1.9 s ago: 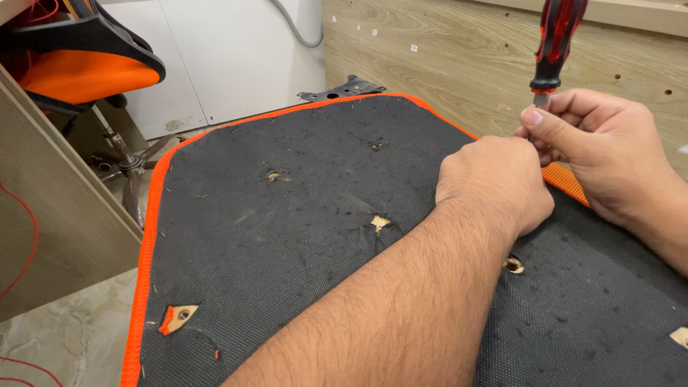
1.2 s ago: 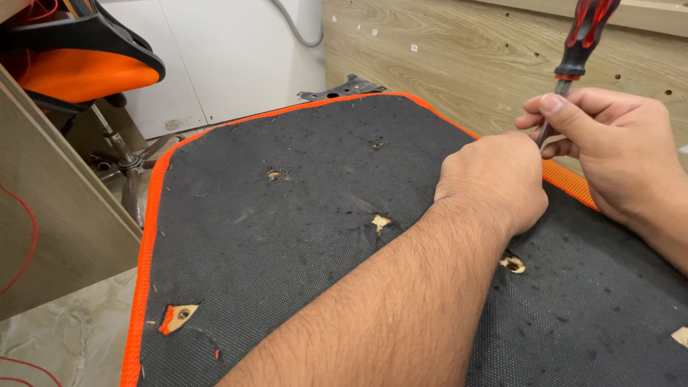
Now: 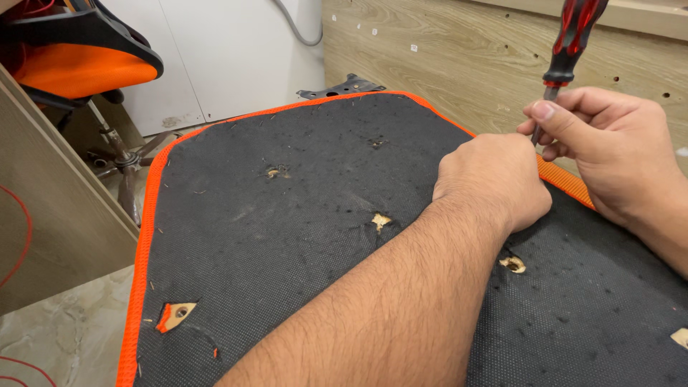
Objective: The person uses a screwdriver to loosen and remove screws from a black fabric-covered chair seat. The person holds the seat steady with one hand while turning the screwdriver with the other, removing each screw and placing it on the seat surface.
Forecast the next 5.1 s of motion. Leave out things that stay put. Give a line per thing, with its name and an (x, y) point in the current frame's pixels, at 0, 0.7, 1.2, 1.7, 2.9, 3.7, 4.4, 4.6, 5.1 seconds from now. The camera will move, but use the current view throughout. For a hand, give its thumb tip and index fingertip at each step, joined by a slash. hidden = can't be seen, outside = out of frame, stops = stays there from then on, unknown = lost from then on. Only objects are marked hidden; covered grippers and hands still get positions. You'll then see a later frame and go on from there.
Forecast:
red and black screwdriver: (559, 73) (562, 72) (565, 73) (563, 74) (565, 75) (557, 74) (573, 75) (574, 76) (617, 57)
left hand: (526, 189)/(517, 172) (527, 192)/(515, 172) (528, 193)/(516, 177) (527, 189)/(517, 170) (529, 190)/(517, 169) (528, 191)/(515, 172) (528, 190)/(519, 168) (529, 190)/(520, 170) (549, 157)/(512, 156)
right hand: (542, 114)/(535, 120) (548, 114)/(542, 118) (541, 109)/(532, 117) (534, 110)/(536, 113) (535, 111)/(537, 121) (544, 116)/(538, 123) (546, 114)/(539, 120) (536, 117)/(542, 125) (574, 87)/(566, 99)

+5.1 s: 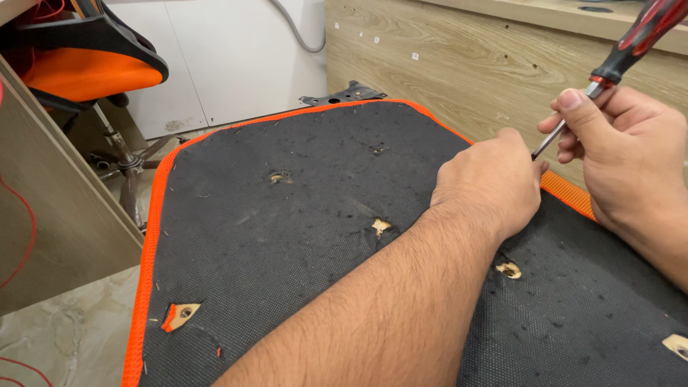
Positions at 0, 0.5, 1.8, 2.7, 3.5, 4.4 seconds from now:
red and black screwdriver: (611, 71) (595, 81) (510, 76) (512, 84) (501, 74) (504, 75)
left hand: (546, 167)/(510, 164) (528, 172)/(496, 158) (429, 160)/(413, 151) (429, 163)/(414, 159) (430, 164)/(420, 163) (432, 165)/(419, 161)
right hand: (570, 99)/(562, 110) (552, 110)/(543, 118) (466, 104)/(459, 110) (472, 100)/(457, 106) (469, 93)/(457, 111) (467, 100)/(459, 111)

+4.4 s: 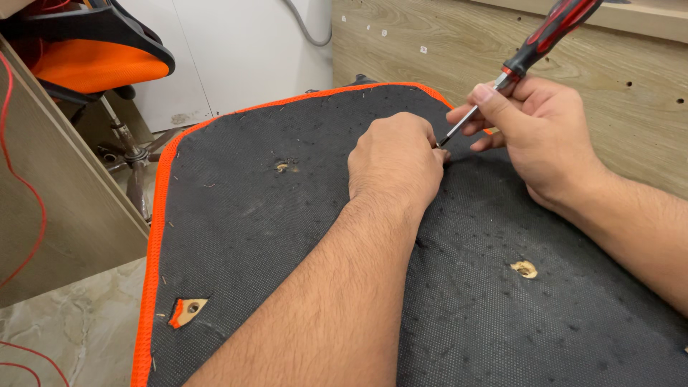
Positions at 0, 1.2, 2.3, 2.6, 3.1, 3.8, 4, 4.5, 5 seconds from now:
red and black screwdriver: (520, 63) (522, 66) (512, 60) (507, 55) (512, 56) (519, 62) (511, 56) stops
right hand: (481, 89)/(472, 102) (474, 94)/(473, 103) (476, 96)/(472, 100) (478, 95)/(470, 86) (479, 91)/(473, 91) (485, 91)/(479, 85) (473, 89)/(477, 89) (486, 89)/(475, 81) (479, 85)/(472, 88)

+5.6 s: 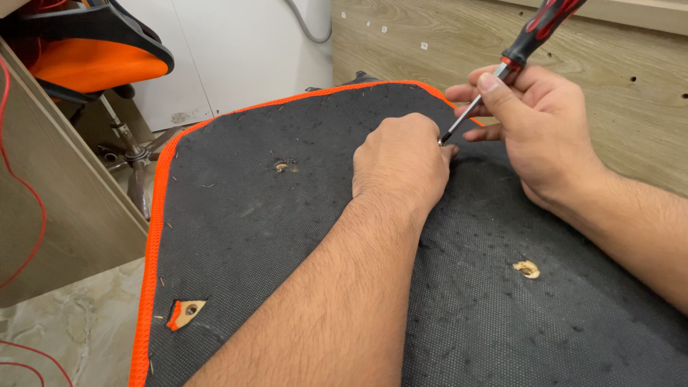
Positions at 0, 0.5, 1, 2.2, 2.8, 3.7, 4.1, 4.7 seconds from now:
right hand: (488, 80)/(476, 81) (488, 78)/(476, 77) (476, 81)/(476, 86) (478, 86)/(475, 76) (473, 91)/(469, 84) (481, 94)/(471, 83) (479, 92)/(468, 81) (474, 86)/(469, 88)

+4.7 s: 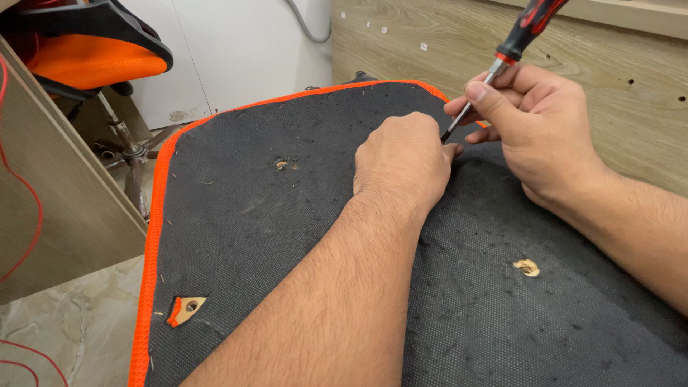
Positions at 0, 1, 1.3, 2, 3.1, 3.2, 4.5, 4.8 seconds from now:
red and black screwdriver: (513, 47) (518, 52) (516, 49) (518, 54) (529, 64) (529, 65) (536, 57) (534, 53)
right hand: (475, 86)/(470, 88) (481, 79)/(474, 92) (480, 83)/(475, 89) (484, 86)/(476, 86) (487, 85)/(479, 83) (487, 85)/(476, 82) (515, 60)/(499, 76) (520, 59)/(505, 69)

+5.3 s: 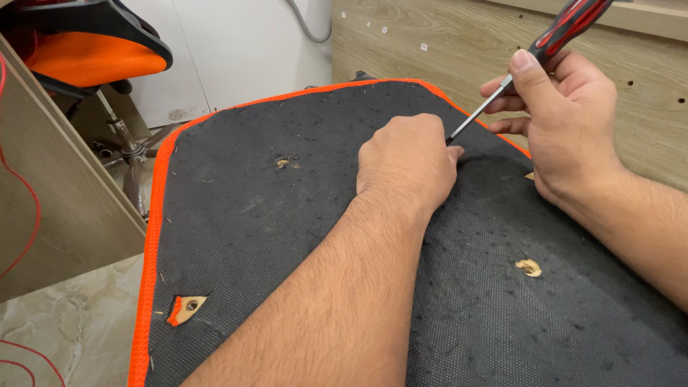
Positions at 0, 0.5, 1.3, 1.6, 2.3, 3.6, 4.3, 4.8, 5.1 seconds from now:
red and black screwdriver: (540, 52) (537, 56) (522, 61) (515, 60) (502, 58) (505, 63) (506, 61) (498, 69) (489, 76)
small metal screw: hidden hidden hidden hidden hidden hidden (429, 141) (425, 141) (400, 131)
left hand: (459, 155)/(430, 152) (456, 156)/(429, 152) (453, 156)/(428, 150) (450, 156)/(426, 148) (440, 158)/(419, 150) (429, 159)/(419, 145) (435, 148)/(424, 138) (425, 147)/(418, 139) (412, 136)/(393, 134)
right hand: (522, 57)/(514, 65) (530, 65)/(512, 64) (482, 91)/(484, 76) (478, 86)/(468, 100) (462, 102)/(453, 96) (467, 96)/(451, 102) (466, 97)/(458, 100) (461, 101)/(450, 107) (455, 112)/(445, 116)

